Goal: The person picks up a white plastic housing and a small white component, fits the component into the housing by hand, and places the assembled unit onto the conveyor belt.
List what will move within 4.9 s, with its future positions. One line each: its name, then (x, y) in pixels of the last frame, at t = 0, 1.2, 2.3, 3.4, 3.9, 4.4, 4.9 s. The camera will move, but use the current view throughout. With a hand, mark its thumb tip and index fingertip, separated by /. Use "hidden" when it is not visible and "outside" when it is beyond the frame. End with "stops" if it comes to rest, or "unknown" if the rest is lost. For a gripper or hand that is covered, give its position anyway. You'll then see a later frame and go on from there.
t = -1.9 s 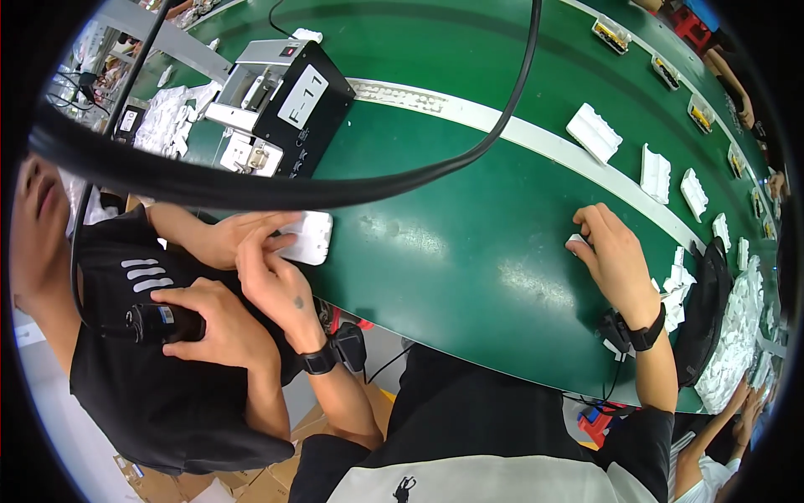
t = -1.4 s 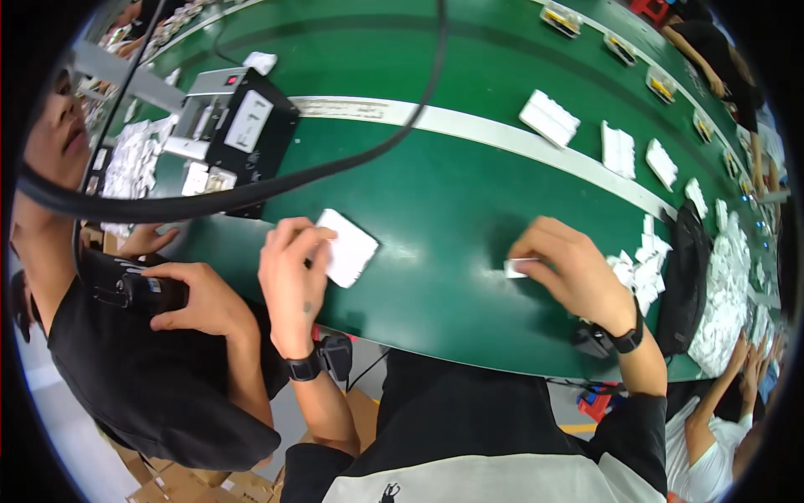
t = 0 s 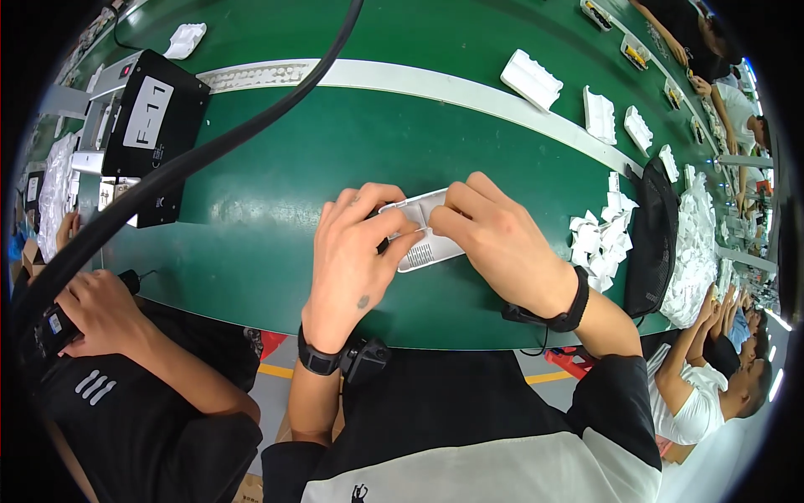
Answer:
white plastic housing: (421, 231) (454, 165) (471, 48) stops
white plastic housing: (185, 40) (185, 40) (244, 45) (426, 199) (419, 198) (414, 191) (424, 192)
small white plastic component: hidden hidden (544, 237) (435, 205) (428, 207) (427, 196) hidden
left hand: (414, 233)/(402, 233) (410, 165)/(399, 158) (230, 44)/(225, 39) (410, 205)/(408, 198) (405, 205)/(405, 196) (405, 202)/(406, 193) (421, 191)/(417, 187)
right hand: (458, 233)/(440, 227) (573, 239)/(577, 220) (545, 232)/(532, 224) (449, 213)/(454, 203) (443, 210)/(446, 204) (442, 201)/(450, 197) (439, 194)/(443, 188)

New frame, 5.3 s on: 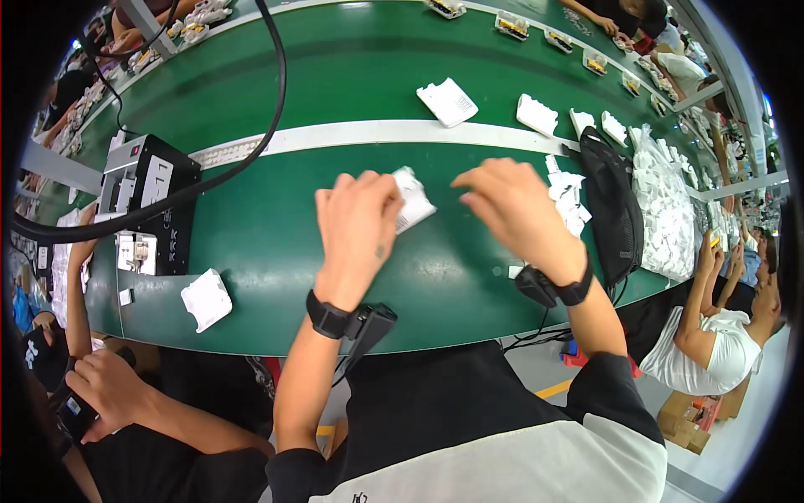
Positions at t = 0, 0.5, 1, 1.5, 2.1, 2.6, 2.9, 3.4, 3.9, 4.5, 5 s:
white plastic housing: (408, 201) (392, 88) stops
white plastic housing: (206, 299) (206, 299) (210, 285) (406, 229) (405, 229) (407, 233) (407, 232) (411, 235) (407, 229) (281, 91) (281, 91)
white plastic housing: hidden hidden hidden hidden hidden (146, 278) (146, 278) (146, 278) (146, 278) (146, 278) (226, 281)
small white plastic component: hidden (520, 209) (496, 219) (467, 232) (418, 228) (434, 222) (420, 231) (422, 235) hidden hidden hidden
left hand: (393, 200)/(389, 201) (316, 106)/(317, 82) (224, 307)/(216, 294) (389, 268)/(389, 242) (398, 266)/(405, 233) (396, 270)/(409, 236) (396, 269)/(410, 230) (397, 270)/(415, 235) (406, 260)/(409, 226) (260, 264)/(237, 235) (232, 305)/(215, 282)
right hand: (471, 203)/(466, 191) (520, 215)/(526, 207) (480, 214)/(487, 209) (475, 231)/(472, 223) (436, 227)/(429, 220) (443, 231)/(442, 218) (440, 237)/(432, 231) (433, 239)/(429, 233) (437, 232)/(426, 221) (516, 240)/(515, 229) (451, 213)/(444, 205)

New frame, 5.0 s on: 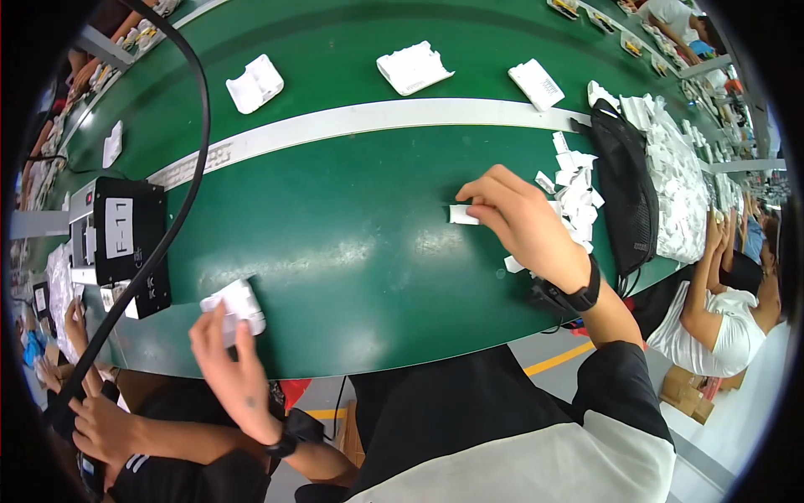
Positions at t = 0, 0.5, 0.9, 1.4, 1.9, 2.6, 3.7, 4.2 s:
white plastic housing: (234, 311) (386, 254) (388, 257) (381, 263) (386, 262) (287, 114) (337, 68) (337, 68)
white plastic housing: (113, 143) (113, 143) (113, 143) (113, 143) (113, 143) (113, 143) (322, 98) (353, 153)
small white plastic component: (464, 215) (493, 232) (436, 234) hidden hidden hidden hidden hidden
small white plastic component: hidden hidden hidden hidden hidden (524, 241) (485, 301) (479, 270)
left hand: (243, 323)/(221, 301) (398, 285)/(378, 240) (405, 279)/(392, 242) (409, 276)/(402, 241) (408, 274)/(407, 240) (316, 182)/(299, 124) (298, 110)/(292, 91) (334, 192)/(336, 174)
right hand: (476, 211)/(469, 202) (500, 224)/(485, 218) (447, 230)/(428, 201) (423, 249)/(398, 230) (421, 248)/(407, 239) (537, 247)/(538, 230) (494, 304)/(487, 268) (489, 296)/(483, 278)

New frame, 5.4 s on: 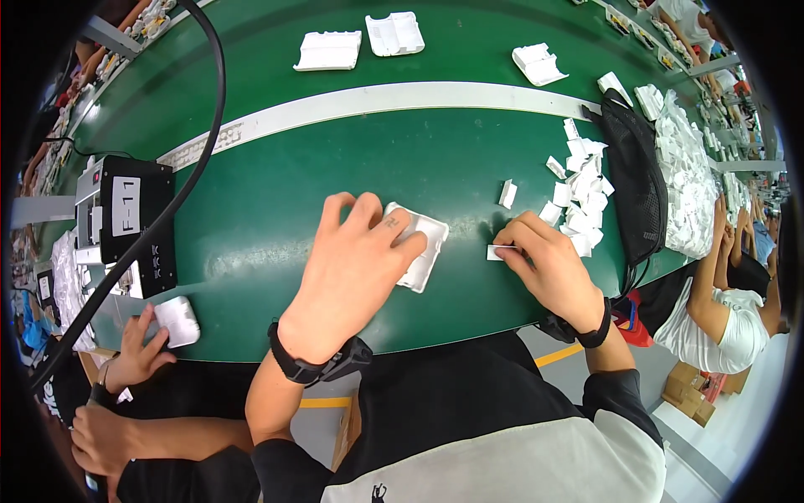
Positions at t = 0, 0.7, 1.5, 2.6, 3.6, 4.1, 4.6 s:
white plastic housing: (415, 246) (415, 247) (415, 247) (305, 75) stops
white plastic housing: (177, 322) (177, 322) (177, 322) (272, 286) (386, 268) stops
small white plastic component: (500, 253) (425, 246) hidden hidden hidden hidden hidden
small white plastic component: (507, 194) (507, 194) (507, 194) (465, 211) (397, 262) stops
left hand: (381, 253)/(407, 240) (411, 251)/(409, 247) (424, 247)/(416, 243) (272, 285)/(253, 259) (380, 271)/(373, 265) stops
right hand: (504, 252)/(503, 244) (441, 252)/(441, 247) (443, 242)/(442, 238) (475, 210)/(467, 201) (438, 268)/(412, 264) (442, 264)/(415, 256) (436, 265)/(412, 258)

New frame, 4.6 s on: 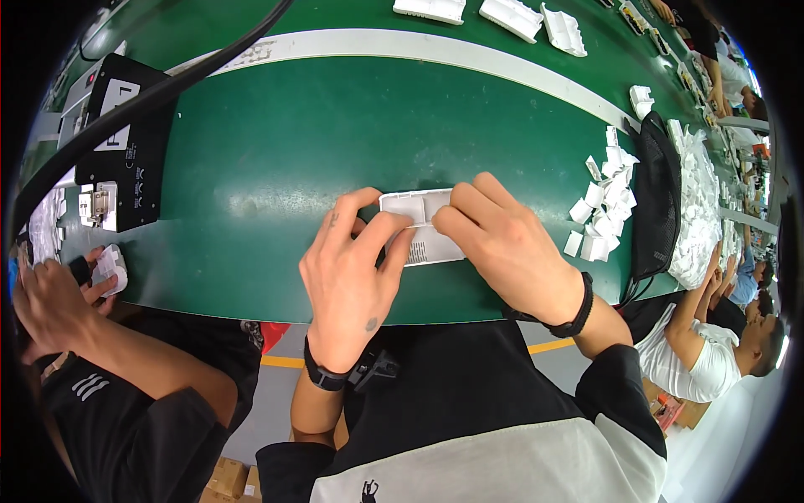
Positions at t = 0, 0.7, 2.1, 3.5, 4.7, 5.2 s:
white plastic housing: (422, 226) (429, 172) outside stops
white plastic housing: (109, 269) (109, 269) (429, 212) (430, 173) outside outside
left hand: (403, 232)/(398, 224) (382, 164)/(377, 155) (406, 222)/(409, 207) (403, 174)/(395, 166) (282, 215)/(275, 192) (290, 213)/(287, 192)
right hand: (466, 238)/(446, 225) (512, 211)/(514, 190) (504, 213)/(495, 202) (495, 195)/(490, 179) (530, 204)/(539, 191) (518, 209)/(518, 182)

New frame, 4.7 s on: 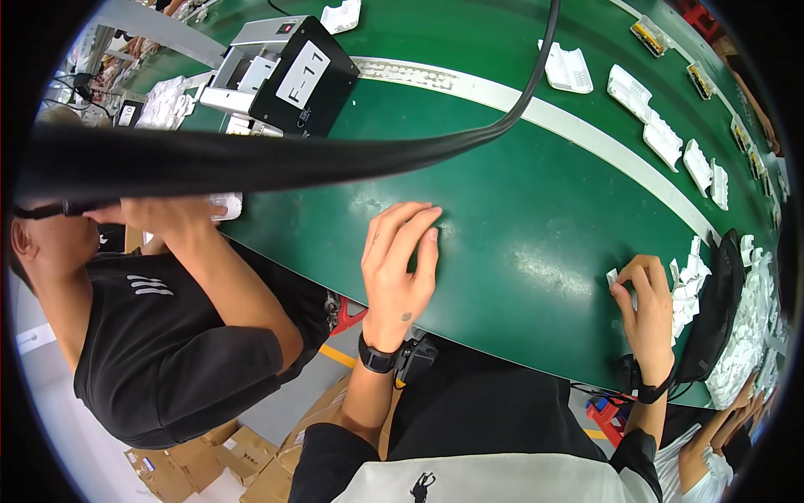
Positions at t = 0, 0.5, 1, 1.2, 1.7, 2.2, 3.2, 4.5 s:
white plastic housing: (226, 205) (226, 205) (226, 205) (301, 205) (533, 252) (536, 254) (615, 77) (615, 77)
white plastic housing: (340, 15) (340, 15) (340, 15) (340, 15) (340, 15) (340, 15) (393, 17) (578, 233)
small white plastic component: (613, 277) (611, 280) (602, 286) (607, 279) (524, 265) hidden hidden hidden
small white plastic component: hidden hidden hidden hidden hidden hidden (657, 266) (559, 235)
left hand: (429, 230)/(433, 210) (435, 231)/(441, 214) (272, 233)/(278, 209) (284, 220)/(288, 205) (512, 265)/(513, 259) (513, 263)/(512, 261) (406, 51)/(391, 25) (535, 224)/(536, 221)
right hand: (617, 289)/(628, 281) (606, 291)/(614, 268) (606, 288)/(607, 278) (607, 285)/(610, 273) (534, 279)/(533, 268) (539, 271)/(542, 261) (665, 270)/(670, 265) (568, 245)/(573, 241)

